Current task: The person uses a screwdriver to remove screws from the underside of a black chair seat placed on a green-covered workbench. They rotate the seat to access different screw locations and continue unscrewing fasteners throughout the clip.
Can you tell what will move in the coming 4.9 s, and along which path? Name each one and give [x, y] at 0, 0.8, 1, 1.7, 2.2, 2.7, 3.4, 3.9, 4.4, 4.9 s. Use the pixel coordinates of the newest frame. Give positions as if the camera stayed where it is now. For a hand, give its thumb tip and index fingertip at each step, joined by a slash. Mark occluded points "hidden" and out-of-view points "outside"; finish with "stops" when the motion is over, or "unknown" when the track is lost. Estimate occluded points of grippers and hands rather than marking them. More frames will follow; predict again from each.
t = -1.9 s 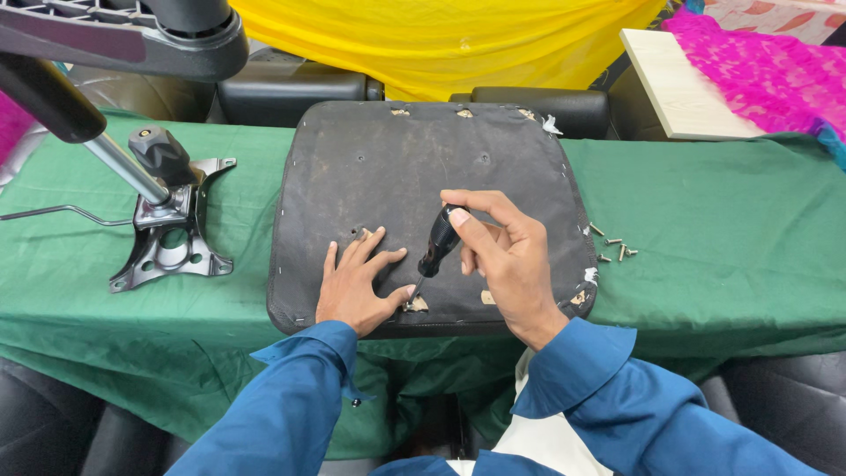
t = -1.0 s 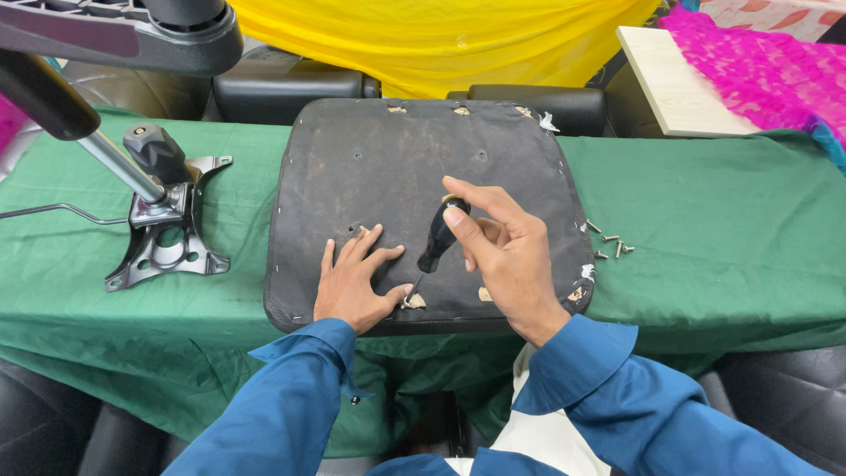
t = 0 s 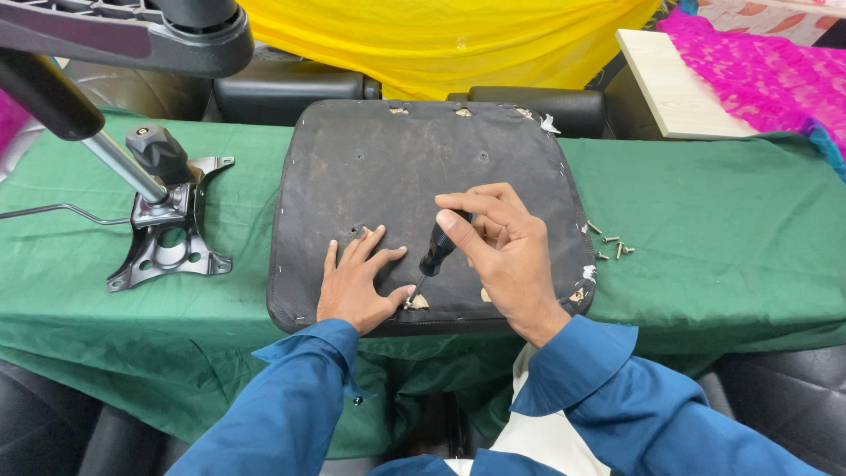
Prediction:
black-handled screwdriver: [436, 250] [437, 246] [436, 250] [436, 249] [439, 247] [444, 244] [489, 187] [460, 213] stops
left hand: [412, 294]/[403, 251] [411, 294]/[402, 252] [411, 294]/[402, 252] [412, 290]/[400, 251] [413, 290]/[399, 251] [413, 291]/[399, 251] [418, 291]/[401, 251] [418, 291]/[400, 251] [400, 278]/[401, 251] [393, 274]/[401, 250]
right hand: [445, 221]/[439, 202] [457, 219]/[445, 194] [451, 220]/[441, 200] [447, 223]/[443, 200] [459, 218]/[449, 195] [461, 220]/[463, 180] [485, 203]/[487, 185] [458, 262]/[453, 247] [397, 316]/[411, 289] [408, 311]/[398, 301]

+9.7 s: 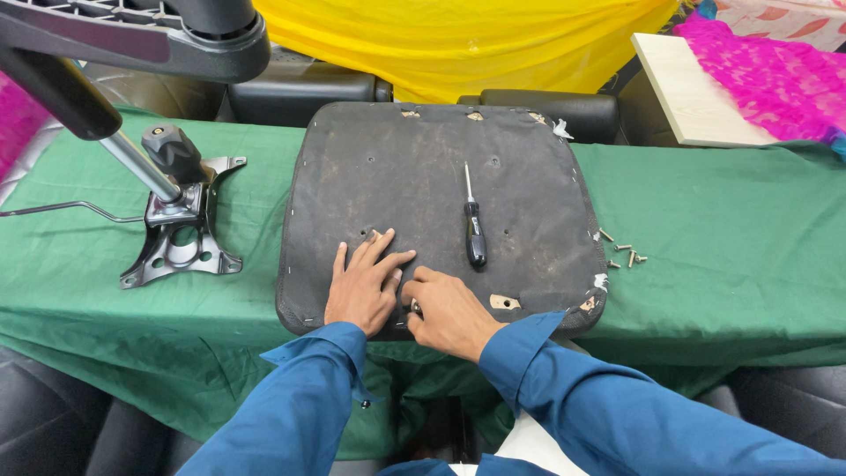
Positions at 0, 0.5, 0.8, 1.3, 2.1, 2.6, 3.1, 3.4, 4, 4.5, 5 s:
small silver screw: [415, 307] [415, 309] [414, 307] [417, 307] [461, 259] [564, 246] [627, 257] [620, 253] [608, 253] hidden hidden
right hand: [416, 316]/[413, 306] [417, 314]/[413, 303] [416, 312]/[417, 306] [417, 311]/[417, 305] [462, 266]/[462, 257] [565, 252]/[568, 245] [629, 261]/[632, 257] [624, 256]/[625, 252] [613, 252]/[617, 252] [550, 259]/[569, 236] [549, 264]/[568, 236]

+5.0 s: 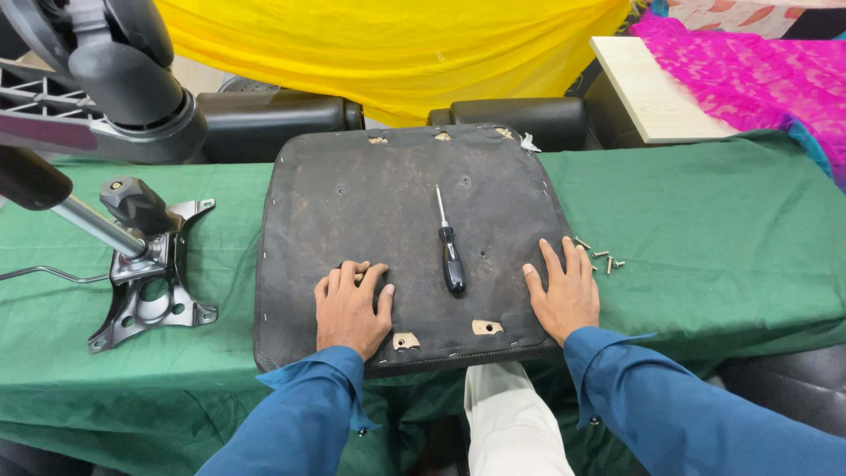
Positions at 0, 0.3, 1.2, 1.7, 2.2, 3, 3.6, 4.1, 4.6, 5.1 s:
black-handled screwdriver: [448, 241] [448, 241] [448, 241] [448, 241] [443, 245] [625, 214] [647, 232] [635, 220] stops
left hand: [389, 289]/[384, 269] [389, 290]/[383, 270] [388, 290]/[384, 269] [386, 290]/[382, 270] [384, 291]/[379, 270] [382, 275]/[378, 273] [381, 270]/[375, 268] [308, 247]/[248, 240] [310, 246]/[239, 249] [301, 223]/[232, 203]
right hand: [528, 272]/[545, 242] [528, 272]/[545, 242] [531, 275]/[551, 245] [501, 270]/[512, 251] [450, 282]/[444, 252] [608, 235]/[626, 215] [619, 252]/[640, 236] [528, 239]/[572, 227] [528, 230]/[565, 235] [550, 228]/[566, 252]

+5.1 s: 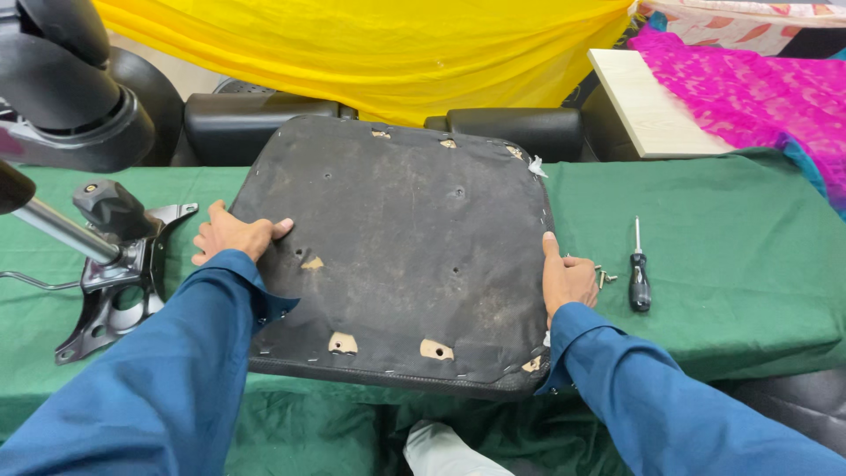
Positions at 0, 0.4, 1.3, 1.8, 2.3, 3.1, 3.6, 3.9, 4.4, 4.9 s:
black chair seat: [391, 246] [392, 253] [393, 254] [384, 257] [379, 259] [386, 261] [388, 266] [388, 266] [391, 272] [388, 275]
left hand: [289, 229]/[217, 207] [290, 235]/[223, 214] [241, 288]/[223, 357] [228, 284]/[221, 354] [211, 295]/[214, 362] [215, 286]/[226, 344] [224, 233]/[222, 275] [260, 208]/[229, 229] [275, 198]/[243, 197] [276, 229]/[230, 217]
right hand: [546, 238]/[563, 263] [540, 254]/[567, 273] [494, 214]/[528, 179] [477, 197]/[508, 160] [475, 180]/[506, 153] [512, 159]/[522, 173] [562, 200]/[571, 220] [571, 247]/[582, 268] [574, 288]/[578, 311] [567, 284]/[583, 302]

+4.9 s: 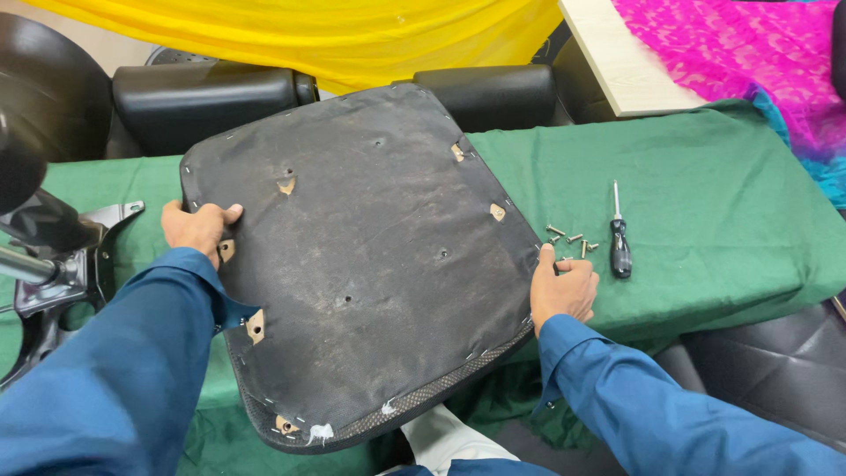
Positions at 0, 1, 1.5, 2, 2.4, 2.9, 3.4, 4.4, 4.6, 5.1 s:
black chair seat: [360, 254] [374, 248] [360, 239] [368, 245] [362, 253] [367, 246] [363, 247] [365, 238] [362, 242] [366, 261]
left hand: [235, 214]/[183, 204] [271, 230]/[210, 257] [253, 199]/[196, 212] [263, 203]/[215, 199] [262, 227]/[207, 219] [258, 244]/[196, 271] [245, 238]/[186, 271] [260, 186]/[212, 189] [265, 188]/[218, 186] [276, 217]/[213, 199]
right hand: [544, 249]/[560, 265] [496, 217]/[536, 219] [493, 241]/[522, 256] [495, 262]/[524, 281] [487, 266]/[520, 282] [474, 215]/[495, 224] [484, 210]/[498, 229] [533, 240]/[511, 274] [528, 248]/[505, 283] [508, 264]/[498, 288]

